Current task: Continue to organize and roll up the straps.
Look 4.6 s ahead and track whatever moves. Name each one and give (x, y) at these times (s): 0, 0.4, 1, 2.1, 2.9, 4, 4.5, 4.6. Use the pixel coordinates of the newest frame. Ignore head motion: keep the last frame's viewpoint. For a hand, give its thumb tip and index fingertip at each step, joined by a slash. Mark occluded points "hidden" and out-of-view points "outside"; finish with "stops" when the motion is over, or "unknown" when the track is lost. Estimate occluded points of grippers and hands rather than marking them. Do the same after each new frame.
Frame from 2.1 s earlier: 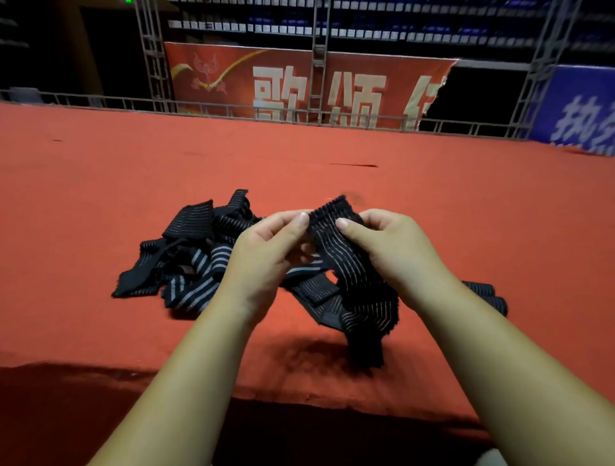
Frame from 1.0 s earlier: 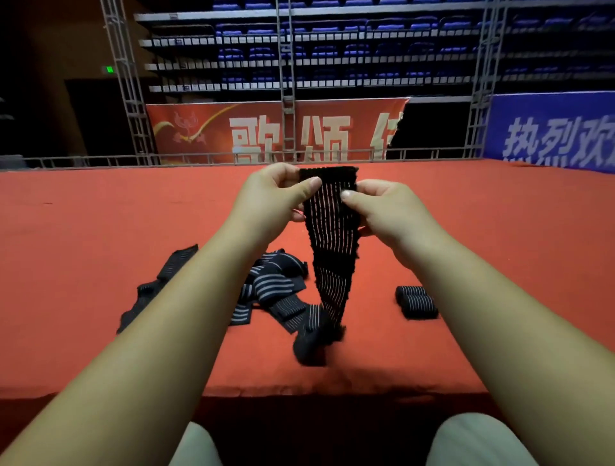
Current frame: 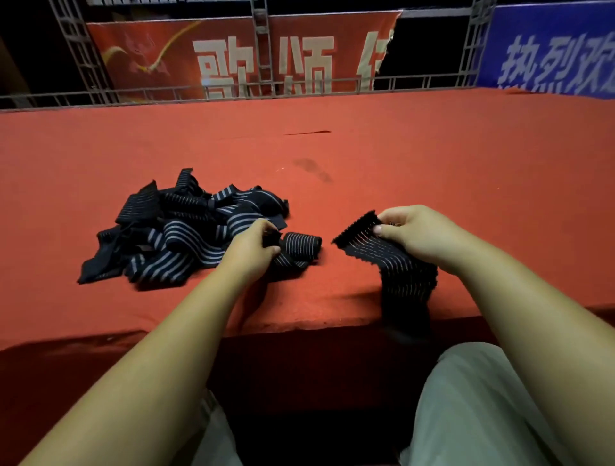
black pinstriped strap with frayed edges: (402, 269) (362, 279) (341, 235) (316, 228) (334, 201) (349, 216) (326, 221) (327, 236)
black pinstriped strap with grey tab: (296, 250) (285, 233) (292, 173) (303, 186) hidden hidden hidden hidden
left hand: (277, 249)/(275, 232) (273, 207)/(261, 199) (281, 90)/(274, 72) (300, 90)/(297, 81) (308, 34)/(319, 47) (307, 62)/(314, 55) (295, 67)/(298, 72) (292, 78)/(297, 84)
right hand: (375, 228)/(371, 233) (359, 198)/(360, 212) (342, 136)/(327, 125) (326, 108)/(305, 103) (366, 68)/(351, 78) (366, 72)/(358, 92) (354, 81)/(343, 96) (351, 93)/(342, 104)

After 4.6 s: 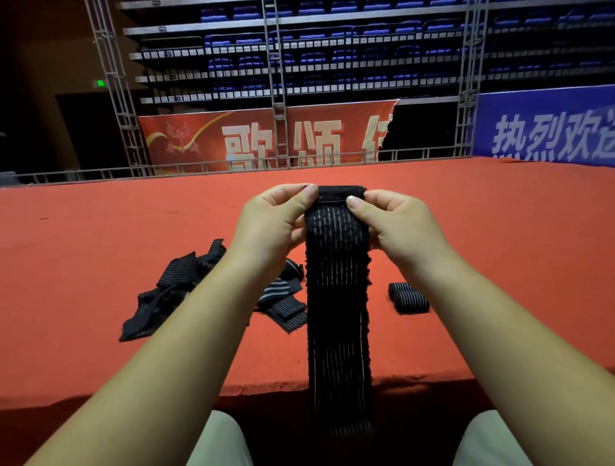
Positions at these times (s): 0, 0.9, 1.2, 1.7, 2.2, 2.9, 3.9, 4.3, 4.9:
black pinstriped strap with frayed edges: (338, 303) (345, 319) (348, 329) (350, 335) (352, 337) (350, 335) (348, 339) (346, 333) (342, 325)
left hand: (312, 192)/(314, 193) (328, 297)/(321, 292) (333, 332)/(323, 333) (341, 359)/(321, 365) (350, 367)/(319, 369) (334, 363)/(317, 368) (328, 301)/(320, 304) (326, 275)/(329, 272) (322, 270)/(322, 264)
right hand: (352, 201)/(346, 207) (356, 251)/(352, 254) (360, 263)/(358, 265) (360, 278)/(358, 279) (364, 281)/(363, 282) (368, 280)/(365, 280) (359, 281)/(355, 278) (348, 280)/(345, 277) (346, 270)/(340, 272)

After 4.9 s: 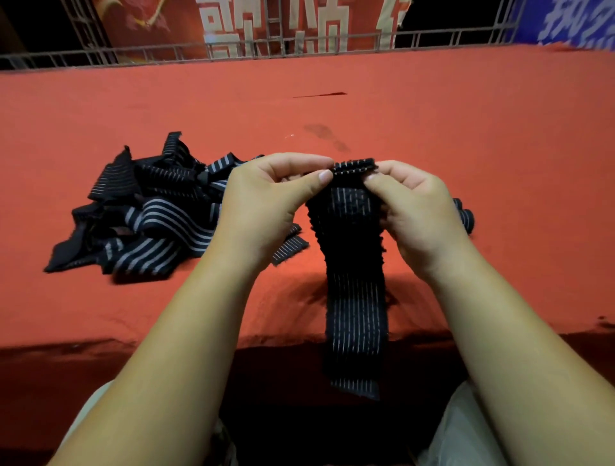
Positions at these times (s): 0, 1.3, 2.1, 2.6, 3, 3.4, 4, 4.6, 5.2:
black pinstriped strap with frayed edges: (354, 264) (311, 273) (314, 287) (312, 287) (311, 288) (318, 279) (324, 276) (320, 275) (316, 278)
left hand: (325, 176)/(326, 166) (284, 195)/(289, 194) (290, 221)/(295, 216) (292, 228)/(296, 216) (290, 228)/(288, 212) (291, 233)/(289, 217) (304, 239)/(299, 220) (305, 230)/(311, 219) (301, 223)/(306, 211)
right hand: (366, 177)/(355, 181) (332, 210)/(326, 194) (331, 226)/(327, 208) (339, 216)/(328, 213) (331, 225)/(325, 210) (344, 222)/(339, 209) (349, 222)/(346, 205) (345, 226)/(342, 208) (339, 235)/(333, 215)

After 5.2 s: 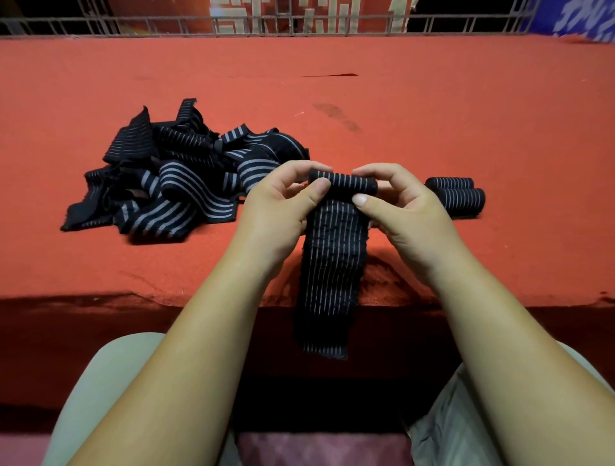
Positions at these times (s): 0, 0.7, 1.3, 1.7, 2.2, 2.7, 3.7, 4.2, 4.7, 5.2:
black pinstriped strap with frayed edges: (334, 242) (339, 245) (337, 242) (339, 243) (339, 240) (342, 230) (348, 225) (362, 217) (369, 213) (368, 213)
left hand: (322, 187)/(327, 176) (326, 196)/(323, 174) (323, 200)/(323, 179) (319, 188)/(322, 185) (322, 195)/(324, 185) (327, 198)/(325, 182) (339, 215)/(345, 195) (349, 244)/(323, 244) (346, 230)/(334, 236) (346, 232)/(335, 228)
right hand: (359, 200)/(354, 180) (363, 193)/(355, 186) (365, 188)/(352, 187) (357, 195)/(352, 178) (360, 197)/(355, 180) (360, 204)/(358, 176) (368, 192)/(369, 178) (385, 184)/(388, 172) (392, 184)/(397, 171) (390, 193)/(395, 172)

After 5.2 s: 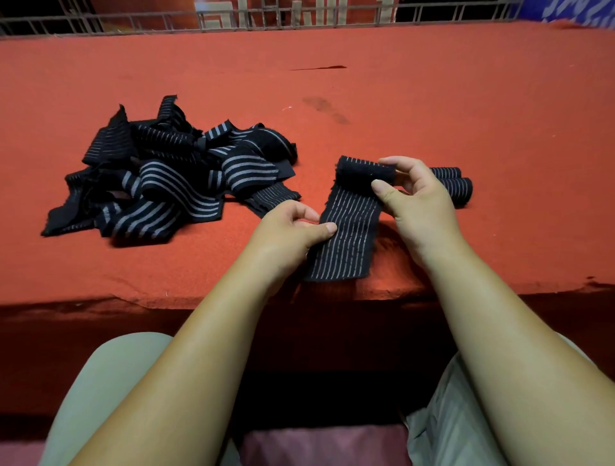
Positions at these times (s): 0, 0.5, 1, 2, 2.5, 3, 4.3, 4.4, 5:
black pinstriped strap with frayed edges: (353, 207) (342, 214) (337, 207) (336, 209) (339, 205) (341, 195) (342, 199) (341, 197) (376, 193)
left hand: (332, 227)/(319, 223) (335, 208)/(322, 191) (325, 194)/(321, 159) (329, 202)/(336, 177) (320, 181)/(332, 180) (321, 192)/(337, 176) (320, 188)/(328, 176) (322, 190)/(327, 172) (351, 187)/(355, 172)
right hand: (374, 185)/(379, 164) (361, 202)/(363, 173) (366, 184)/(366, 165) (361, 191)/(366, 175) (362, 192)/(369, 170) (365, 184)/(376, 164) (362, 191)/(358, 163) (361, 193)/(357, 164) (392, 184)/(387, 165)

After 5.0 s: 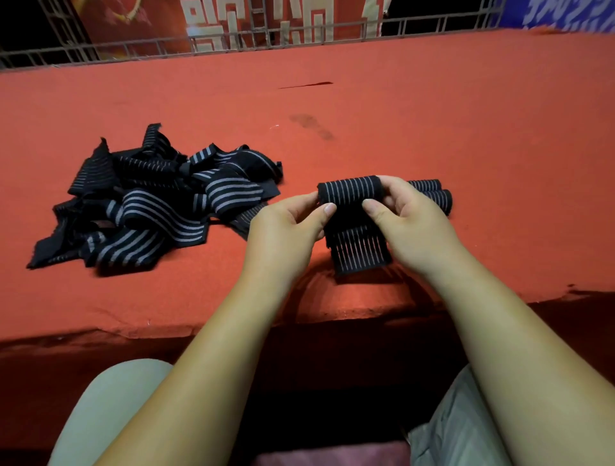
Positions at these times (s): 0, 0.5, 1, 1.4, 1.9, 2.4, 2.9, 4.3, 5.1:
black pinstriped strap with frayed edges: (353, 211) (402, 203) (434, 210) (431, 219) (424, 219) (437, 218) stops
black pinstriped elastic strap: (246, 221) (246, 221) (246, 221) (246, 221) (246, 221) (270, 224) (272, 214) (343, 204) (320, 231)
left hand: (326, 208)/(330, 192) (380, 208)/(376, 185) (418, 210)/(414, 212) (415, 232)/(412, 208) (380, 221)/(376, 212) (258, 230)/(256, 211) (252, 203)/(260, 206) (307, 218)/(315, 206) (286, 181)/(291, 166)
right hand: (366, 203)/(361, 183) (415, 206)/(413, 179) (458, 214)/(457, 195) (451, 224)/(451, 204) (450, 205)/(448, 191) (324, 206)/(316, 205) (271, 219)/(275, 194) (368, 179)/(354, 186) (322, 175)/(330, 190)

